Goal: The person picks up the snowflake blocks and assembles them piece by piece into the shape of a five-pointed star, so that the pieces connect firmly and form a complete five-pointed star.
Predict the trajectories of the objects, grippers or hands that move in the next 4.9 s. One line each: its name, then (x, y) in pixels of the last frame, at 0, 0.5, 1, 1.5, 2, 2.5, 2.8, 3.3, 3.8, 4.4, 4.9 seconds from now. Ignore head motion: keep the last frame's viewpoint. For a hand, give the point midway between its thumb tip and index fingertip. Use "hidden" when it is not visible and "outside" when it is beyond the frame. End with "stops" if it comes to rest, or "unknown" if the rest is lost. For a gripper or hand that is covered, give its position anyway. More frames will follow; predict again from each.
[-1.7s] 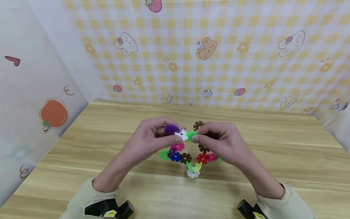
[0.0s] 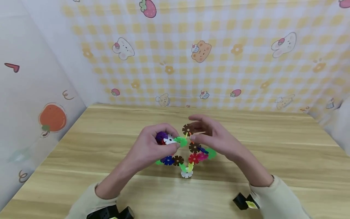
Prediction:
multicolored snowflake block star: (185, 151) (185, 154) (185, 149) (184, 149) (183, 149) (183, 150) (183, 150) (181, 150) (181, 150) (177, 145) (180, 147)
left hand: (177, 145) (177, 146) (179, 143) (178, 140) (177, 142) (177, 142) (179, 140) (180, 141) (180, 141) (175, 135) (178, 139)
right hand: (188, 127) (186, 140) (190, 131) (188, 132) (188, 133) (188, 135) (187, 134) (187, 134) (186, 132) (188, 136) (189, 140)

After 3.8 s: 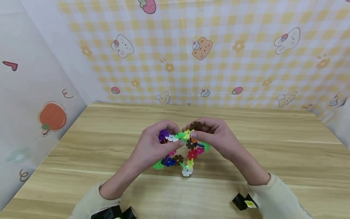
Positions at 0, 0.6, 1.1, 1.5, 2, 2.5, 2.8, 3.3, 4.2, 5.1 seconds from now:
multicolored snowflake block star: (182, 150) (178, 144) (181, 146) (180, 150) (181, 146) (188, 146) (189, 143) (190, 144) (190, 143) (189, 146)
left hand: (181, 140) (176, 135) (179, 138) (182, 136) (181, 135) (183, 140) (181, 142) (181, 138) (179, 134) (179, 134)
right hand: (187, 131) (189, 135) (190, 139) (186, 140) (185, 140) (189, 138) (189, 138) (192, 135) (191, 131) (191, 135)

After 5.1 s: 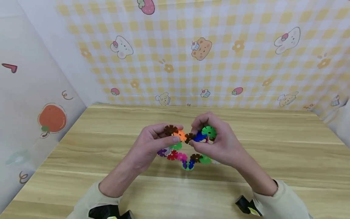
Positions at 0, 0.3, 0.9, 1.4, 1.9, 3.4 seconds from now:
multicolored snowflake block star: (188, 147) (188, 149) (188, 151) (187, 154) (187, 155) (195, 157)
left hand: (179, 135) (179, 136) (180, 137) (180, 136) (180, 137) (173, 143)
right hand: (190, 136) (192, 138) (191, 139) (190, 136) (191, 130) (211, 148)

